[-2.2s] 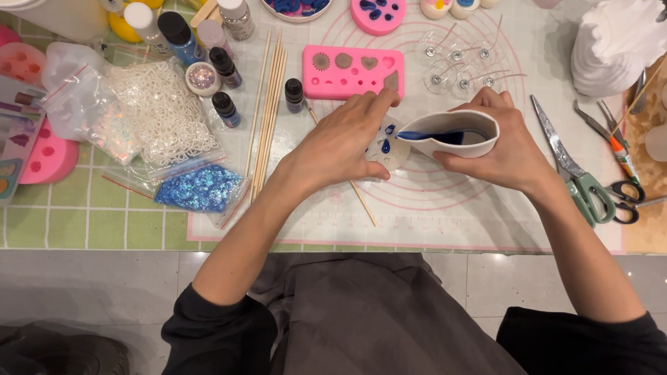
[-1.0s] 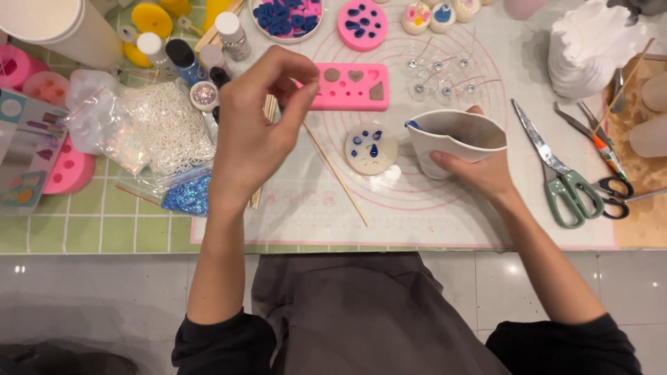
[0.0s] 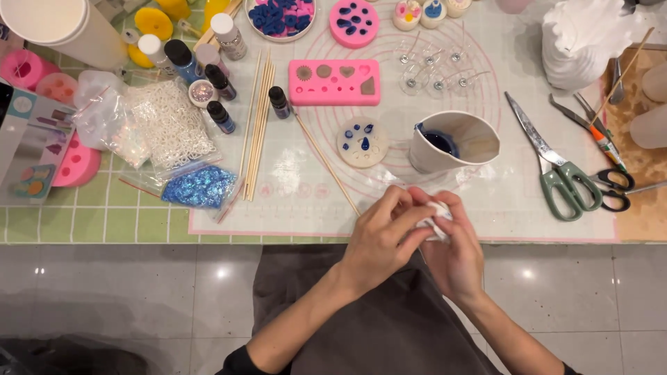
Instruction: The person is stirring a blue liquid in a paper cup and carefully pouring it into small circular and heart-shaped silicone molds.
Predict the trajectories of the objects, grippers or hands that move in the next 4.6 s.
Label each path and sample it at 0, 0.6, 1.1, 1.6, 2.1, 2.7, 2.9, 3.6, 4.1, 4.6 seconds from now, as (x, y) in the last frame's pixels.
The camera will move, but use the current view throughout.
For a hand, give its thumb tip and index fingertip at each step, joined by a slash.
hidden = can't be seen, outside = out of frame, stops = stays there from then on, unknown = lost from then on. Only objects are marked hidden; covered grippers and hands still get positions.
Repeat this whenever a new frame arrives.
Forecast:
white paper cup of blue liquid: (452, 143) (452, 143) (452, 143) (446, 145) (447, 143) (446, 142) (452, 139) (453, 138) (457, 143) (484, 126)
crumpled white tissue: (436, 221) (369, 141) (369, 148) (368, 148) (358, 139) (371, 153) (357, 130) (403, 137) (402, 128) outside
left hand: (431, 233)/(436, 210) (361, 146)/(361, 142) (352, 158)/(357, 156) (351, 158)/(358, 155) (354, 139)/(352, 135) (363, 151)/(365, 147) (354, 129)/(355, 117) (398, 146)/(400, 126) (397, 137)/(398, 116) outside
right hand: (443, 218)/(437, 197) (459, 176)/(487, 157) (437, 178)/(482, 133) (421, 177)/(455, 136) (424, 169)/(451, 136) (425, 166)/(449, 135) (435, 161)/(454, 131) (440, 160)/(452, 127) (436, 166)/(455, 132) (453, 144)/(492, 112)

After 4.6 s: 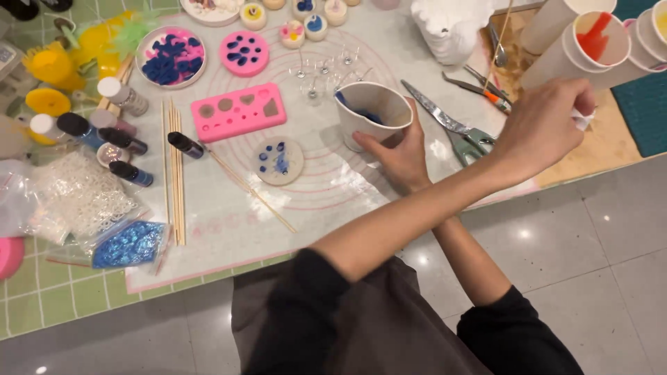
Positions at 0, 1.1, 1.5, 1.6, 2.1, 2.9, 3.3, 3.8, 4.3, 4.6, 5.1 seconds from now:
white paper cup of blue liquid: (372, 115) (368, 115) (359, 114) (360, 115) (364, 139) (339, 139) (335, 144) stops
crumpled white tissue: (582, 118) (530, 110) stops
left hand: (571, 122)/(585, 106) (373, 153)/(353, 107) (373, 143)/(342, 101) (369, 141)/(348, 106) (349, 178)/(339, 120) (225, 98)/(229, 91) stops
right hand: (354, 138)/(379, 99) (379, 131)/(378, 109) (378, 153)/(383, 116) (378, 147)/(389, 110) (363, 179)/(356, 130) (345, 163)/(334, 138) (341, 166)/(328, 145) (337, 166)/(323, 147) (341, 164)/(324, 144) (341, 164)/(326, 145) (343, 166)/(330, 146)

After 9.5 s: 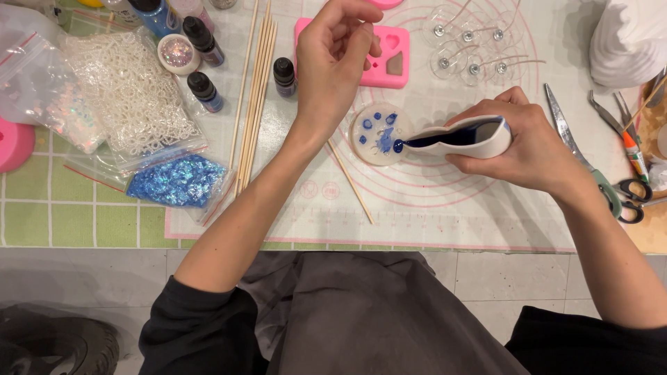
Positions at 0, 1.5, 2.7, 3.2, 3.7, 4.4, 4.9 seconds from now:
white paper cup of blue liquid: (463, 138) (509, 133) (502, 138) stops
left hand: (366, 26)/(377, 20) (379, 181)/(394, 168) (379, 184)/(389, 171) (376, 184)/(387, 171) (375, 186)/(387, 171) (377, 182)/(387, 169) (377, 181)/(387, 169)
right hand: (456, 165)/(452, 134) (471, 165)/(497, 121) (418, 186)/(406, 148) (418, 185)/(405, 145) (419, 184)/(404, 144) (422, 191)/(404, 160) (420, 193)/(402, 164)

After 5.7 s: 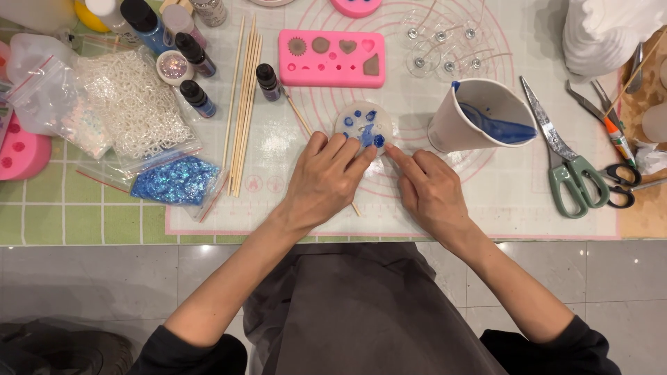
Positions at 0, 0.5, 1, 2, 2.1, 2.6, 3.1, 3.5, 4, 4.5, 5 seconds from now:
white paper cup of blue liquid: (480, 115) (480, 115) (480, 115) (480, 115) (480, 115) (480, 115) (480, 115) (480, 115) (457, 102) (348, 103) (327, 139)
round translucent silicone mold: (364, 126) (364, 126) (364, 126) (364, 126) (364, 126) (364, 126) (362, 133) (375, 136) stops
left hand: (360, 162)/(371, 148) (362, 164)/(368, 148) (361, 161)/(371, 148) (361, 164)/(374, 150) (361, 164)/(374, 151) (363, 164)/(367, 136) (363, 169)/(360, 105) (390, 166)/(365, 103) (435, 196)/(406, 108) (368, 146)/(330, 77) (328, 165)/(323, 124)
right hand: (406, 175)/(389, 146) (406, 176)/(388, 146) (407, 168)/(390, 130) (403, 167)/(389, 129) (403, 168)/(389, 130) (406, 170)/(393, 130) (463, 178)/(470, 171) (455, 157)/(493, 125) (419, 145)/(453, 114) (411, 149)/(407, 105) (395, 172)/(389, 158)

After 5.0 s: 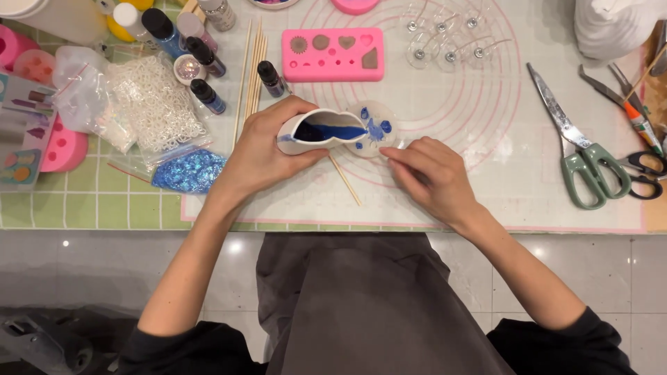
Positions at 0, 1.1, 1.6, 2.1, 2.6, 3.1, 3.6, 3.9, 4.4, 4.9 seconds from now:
left hand: (326, 155)/(319, 117) (325, 143)/(321, 114) stops

